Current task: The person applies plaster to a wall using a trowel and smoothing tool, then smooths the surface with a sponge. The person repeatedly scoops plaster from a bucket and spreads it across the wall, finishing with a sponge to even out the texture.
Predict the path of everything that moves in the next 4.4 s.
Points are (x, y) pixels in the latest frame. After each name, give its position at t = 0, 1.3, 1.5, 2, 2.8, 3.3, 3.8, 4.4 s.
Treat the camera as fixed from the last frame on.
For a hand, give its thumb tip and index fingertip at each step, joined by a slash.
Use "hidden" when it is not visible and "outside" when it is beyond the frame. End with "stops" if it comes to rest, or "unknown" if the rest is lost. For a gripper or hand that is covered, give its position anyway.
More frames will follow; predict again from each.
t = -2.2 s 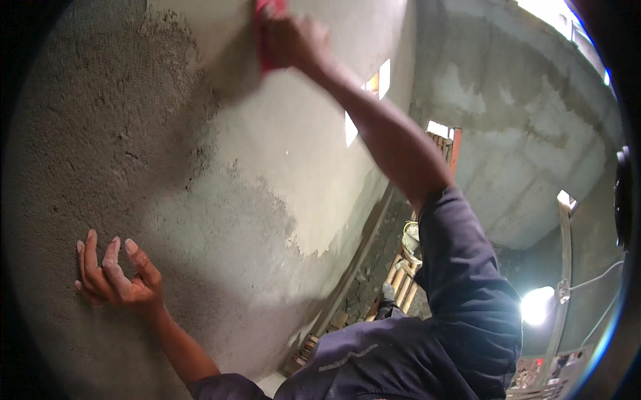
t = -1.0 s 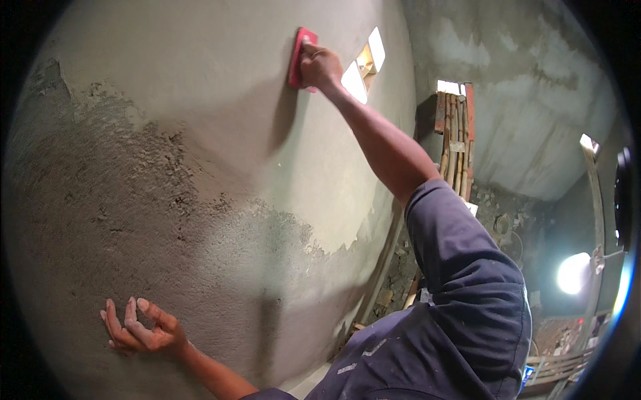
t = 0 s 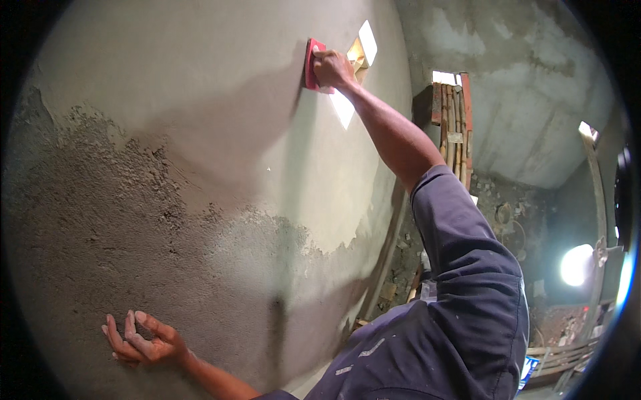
red plastering float: (317, 66) (301, 79) (345, 134) (346, 140) (348, 127) (356, 112) (363, 101) (338, 152)
left hand: (138, 318)/(127, 315) (130, 324)/(122, 325) (130, 315)/(124, 318) (131, 315)/(124, 317) (131, 305)/(123, 318) (126, 327)/(104, 333) (122, 318)/(92, 328) (127, 338)/(97, 342)
right hand: (314, 58)/(308, 55) (307, 69)/(302, 70) (348, 121)/(347, 115) (349, 129)/(347, 121) (349, 124)/(348, 118) (354, 112)/(353, 110) (366, 94)/(362, 97) (343, 151)/(342, 136)

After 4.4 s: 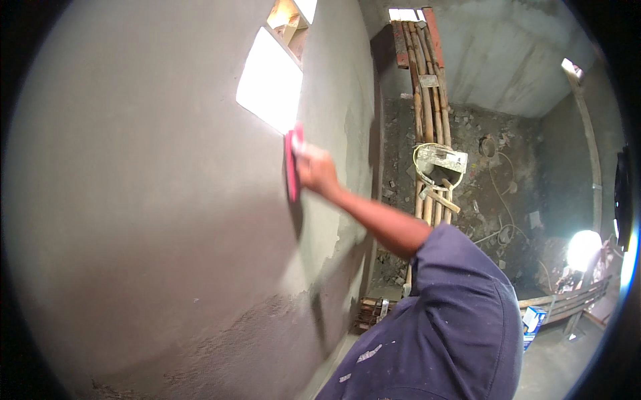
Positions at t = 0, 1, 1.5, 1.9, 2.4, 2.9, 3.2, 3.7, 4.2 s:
red plastering float: (293, 163) (312, 105) (320, 110) (322, 138) (219, 199) (255, 230) (207, 305) (220, 264) (248, 30)
right hand: (301, 157)/(293, 138) (310, 104)/(306, 92) (323, 98)/(320, 87) (324, 120)/(321, 110) (221, 191)/(199, 172) (248, 226)/(239, 217) (210, 297)/(188, 296) (226, 257)/(203, 254) (248, 20)/(238, 20)

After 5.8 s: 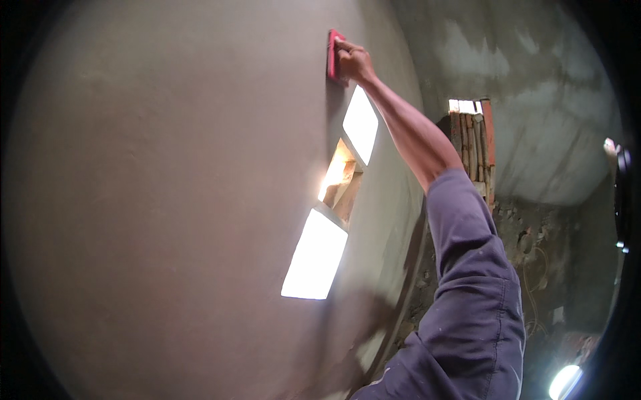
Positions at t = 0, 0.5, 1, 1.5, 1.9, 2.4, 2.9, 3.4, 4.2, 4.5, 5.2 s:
red plastering float: (335, 56) (336, 98) (336, 91) (340, 111) (254, 334) (399, 339) (453, 335) (474, 310) (467, 273) stops
right hand: (345, 56)/(338, 52) (339, 82)/(330, 73) (344, 83)/(334, 73) (337, 100)/(330, 98) (272, 339)/(247, 346) (402, 329)/(400, 327) (455, 334)/(460, 329) (476, 307)/(482, 304) (468, 277)/(464, 275) (468, 276)/(464, 270) (468, 276)/(464, 269)

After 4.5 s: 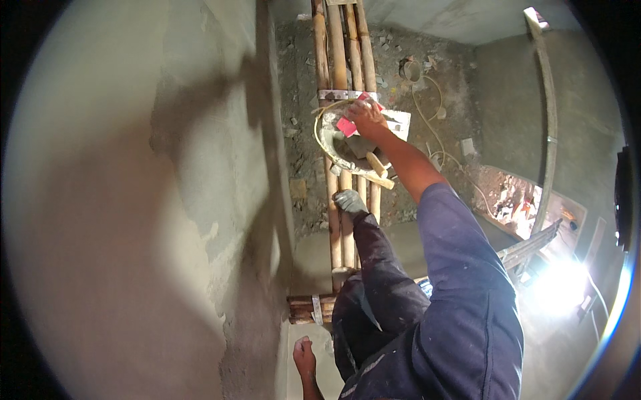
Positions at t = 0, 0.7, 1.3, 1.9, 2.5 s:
left hand: (306, 339)/(309, 339) (287, 328)/(287, 327) unknown
right hand: (358, 122)/(348, 114) (360, 123)/(347, 113) (355, 202)/(355, 196) (362, 173)/(365, 171) (368, 200)/(366, 190)

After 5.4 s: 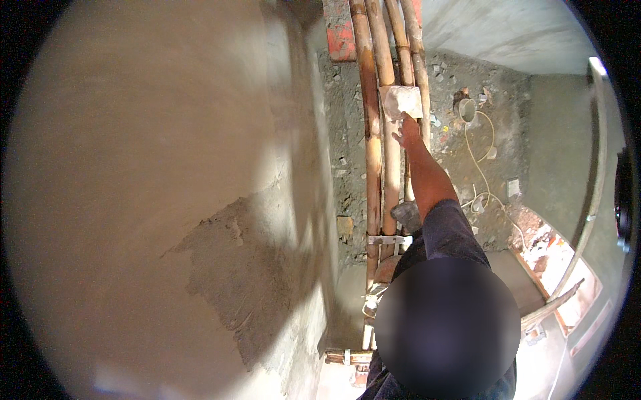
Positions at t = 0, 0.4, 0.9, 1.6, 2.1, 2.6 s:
flat tan smoothing sponge: (402, 101) (417, 100) (396, 181) hidden hidden hidden
right hand: (401, 114)/(401, 113) (415, 115)/(417, 109) (406, 164)/(423, 147) unknown

